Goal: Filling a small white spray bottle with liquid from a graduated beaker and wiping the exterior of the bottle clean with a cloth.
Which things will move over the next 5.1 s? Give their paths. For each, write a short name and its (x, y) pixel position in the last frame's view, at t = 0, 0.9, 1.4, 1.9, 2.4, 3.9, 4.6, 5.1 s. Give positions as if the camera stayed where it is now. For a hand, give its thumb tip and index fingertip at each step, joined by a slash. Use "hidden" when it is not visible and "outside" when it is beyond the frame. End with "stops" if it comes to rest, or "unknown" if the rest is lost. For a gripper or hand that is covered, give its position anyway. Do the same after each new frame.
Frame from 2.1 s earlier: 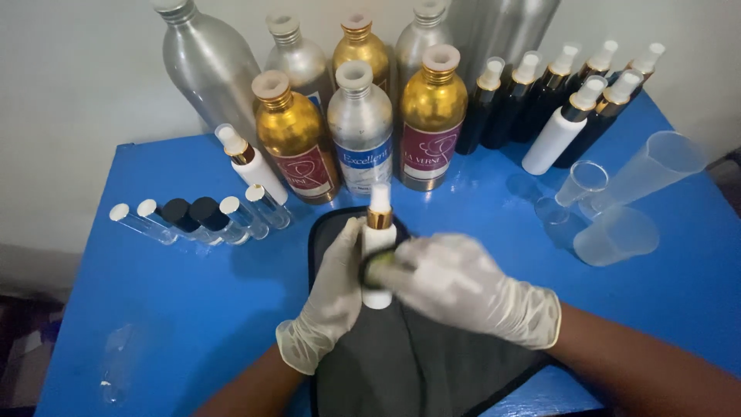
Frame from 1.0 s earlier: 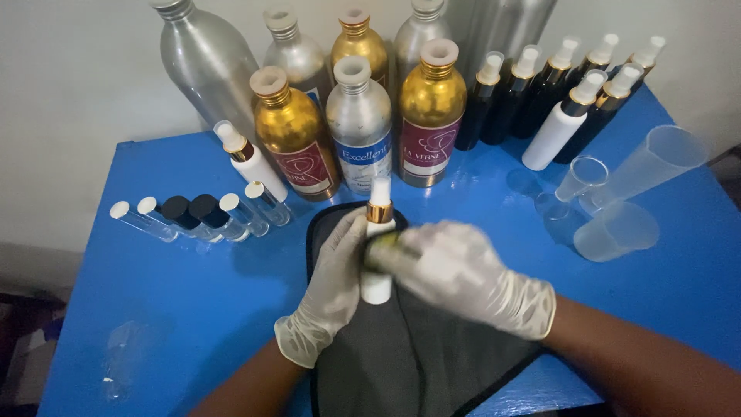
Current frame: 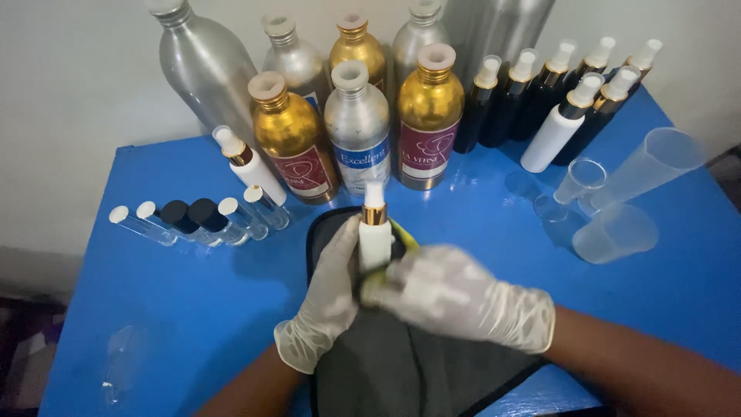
right hand: (394, 297)/(380, 290) (394, 289)/(371, 271) (398, 259)/(384, 242) (394, 288)/(380, 276) (391, 304)/(374, 294) (388, 309)/(369, 299) (392, 306)/(371, 296) (403, 284)/(380, 274)

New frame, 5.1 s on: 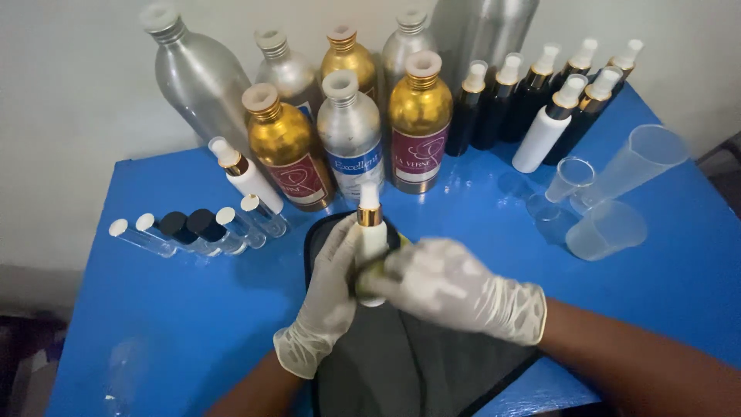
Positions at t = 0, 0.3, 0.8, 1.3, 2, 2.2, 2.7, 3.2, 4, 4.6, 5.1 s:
small white spray bottle with gold collar: (372, 244) (368, 244) (367, 246) (368, 258) (365, 249) (367, 250) (373, 252) (378, 264) (374, 266) (379, 268) (372, 267)
left hand: (351, 230)/(373, 217) (343, 226)/(376, 227) (346, 230)/(366, 220) (344, 226)/(382, 224) (338, 228)/(363, 222) (341, 225)/(376, 228) (332, 236)/(389, 234) (343, 239)/(387, 233) (342, 242)/(384, 215) (353, 236)/(385, 224) (352, 232)/(382, 219)
right hand: (397, 289)/(374, 281) (387, 314)/(365, 306) (390, 285)/(363, 272) (384, 267)/(366, 249) (386, 277)/(368, 266) (387, 304)/(364, 292) (389, 281)/(377, 273) (394, 235)/(385, 218) (394, 279)/(374, 257) (400, 249)/(382, 223) (396, 272)/(379, 251)

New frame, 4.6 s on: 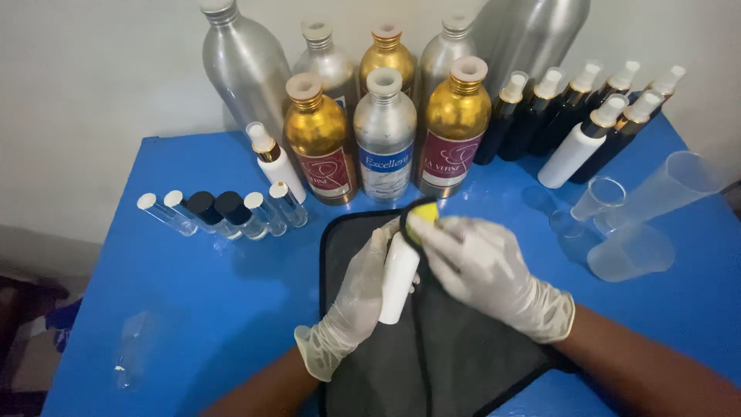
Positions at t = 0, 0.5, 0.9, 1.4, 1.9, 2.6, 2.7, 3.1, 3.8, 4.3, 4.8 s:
small white spray bottle with gold collar: (402, 266) (398, 264) (398, 263) (403, 260) (407, 258) (406, 258) (406, 255) (413, 252) (420, 257) stops
grey and yellow cloth: (426, 329) (425, 334) (428, 330) (429, 327) (434, 326) (439, 323) (440, 321) (441, 316) (444, 313) (434, 316) (432, 318)
left hand: (381, 232)/(411, 223) (382, 227)/(411, 218) (382, 227)/(411, 213) (426, 265)/(418, 217) (418, 255)/(419, 220) (430, 267)/(420, 224) (428, 265)/(416, 227) (431, 267)/(421, 228) (441, 273)/(419, 229) (439, 287)/(437, 268) (439, 281)/(432, 255)
right hand: (429, 249)/(415, 221) (424, 272)/(409, 249) (431, 258)/(415, 231) (438, 248)/(431, 221) (436, 256)/(423, 232) (442, 259)/(425, 231) (445, 236)/(437, 211) (453, 226)/(454, 188) (458, 220)/(452, 219) (447, 225)/(455, 229) (446, 224)/(453, 226)

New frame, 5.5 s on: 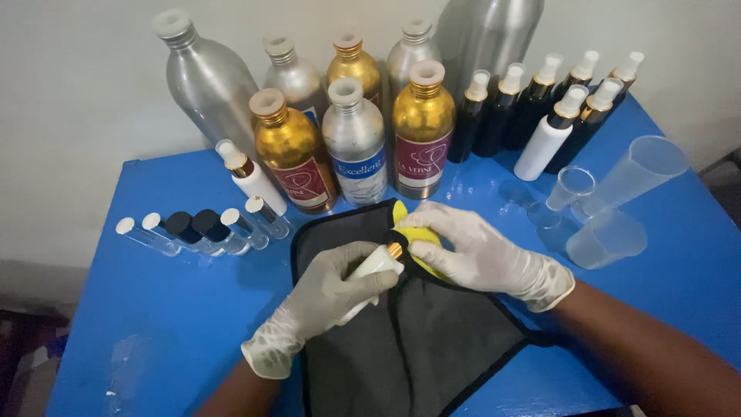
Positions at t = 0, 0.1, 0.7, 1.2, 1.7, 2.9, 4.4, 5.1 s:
small white spray bottle with gold collar: (375, 269) (376, 268) (379, 259) (377, 258) (381, 271) (380, 272) (388, 273) (377, 291)
left hand: (393, 280)/(393, 265) (396, 279)/(395, 261) (397, 268)/(395, 252) (398, 269)/(386, 244) (402, 289)/(394, 261) (403, 290)/(395, 274) (405, 292)/(393, 253) (403, 315)/(389, 290)
right hand: (411, 250)/(404, 227) (417, 247)/(410, 226) (419, 230)/(409, 198) (415, 225)/(421, 201) (412, 254)/(411, 232) (398, 255)/(403, 247) (402, 250)/(413, 246) (405, 302)/(402, 267)

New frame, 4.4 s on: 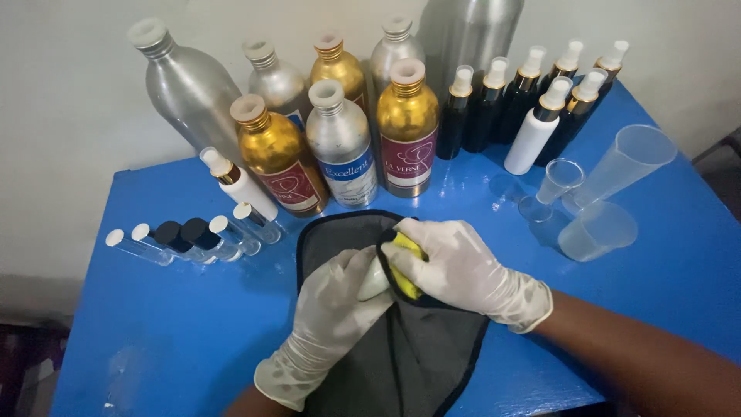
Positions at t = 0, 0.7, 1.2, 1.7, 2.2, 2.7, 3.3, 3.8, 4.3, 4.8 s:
small white spray bottle with gold collar: (375, 277) (366, 296) (367, 282) (365, 288) (365, 287) (370, 282) (368, 306) (378, 291) (382, 283) (380, 295)
left hand: (393, 295)/(378, 256) (392, 319)/(378, 294) (383, 302)/(371, 260) (390, 310)/(372, 265) (386, 309)/(370, 263) (381, 297)/(367, 251) (385, 304)/(387, 296) (411, 332)/(401, 273) (388, 312)/(391, 294) (385, 305)/(403, 291)
right hand: (388, 253)/(400, 248) (391, 306)/(387, 270) (385, 278)/(388, 255) (381, 278)/(390, 259) (382, 276)/(398, 258) (383, 264)/(397, 256) (405, 306)/(392, 272) (396, 256)/(414, 252) (399, 240)/(419, 249) (403, 277)/(407, 253)

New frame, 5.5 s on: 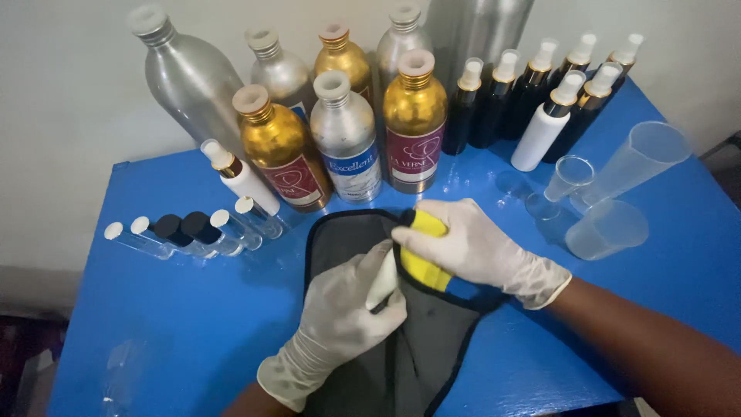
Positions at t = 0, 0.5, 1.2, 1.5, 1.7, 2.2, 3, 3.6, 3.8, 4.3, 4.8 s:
small white spray bottle with gold collar: (383, 278) (384, 276) (383, 271) (382, 259) (383, 259) (388, 271) (387, 268) (383, 262) (377, 252) (377, 258) (378, 259)
grey and yellow cloth: (409, 322) (410, 320) (407, 319) (396, 312) (397, 311) (407, 317) (407, 315) (402, 314) (397, 310) stops
left hand: (394, 293)/(395, 271) (395, 290)/(392, 241) (394, 289)/(398, 273) (394, 280)/(390, 239) (393, 283)/(397, 271) (398, 290)/(393, 232) (395, 286)/(388, 234) (393, 279)/(384, 229) (382, 273)/(379, 233) (387, 275)/(382, 239) (391, 277)/(387, 241)
right hand: (400, 236)/(423, 239) (402, 243)/(432, 240) (407, 231)/(420, 232) (416, 222)/(424, 227) (419, 211)/(431, 228) (409, 222)/(426, 245) (410, 233)/(430, 235) (419, 213)/(428, 227) (422, 226)/(412, 208) (417, 225)/(409, 212) (419, 219)/(409, 199)

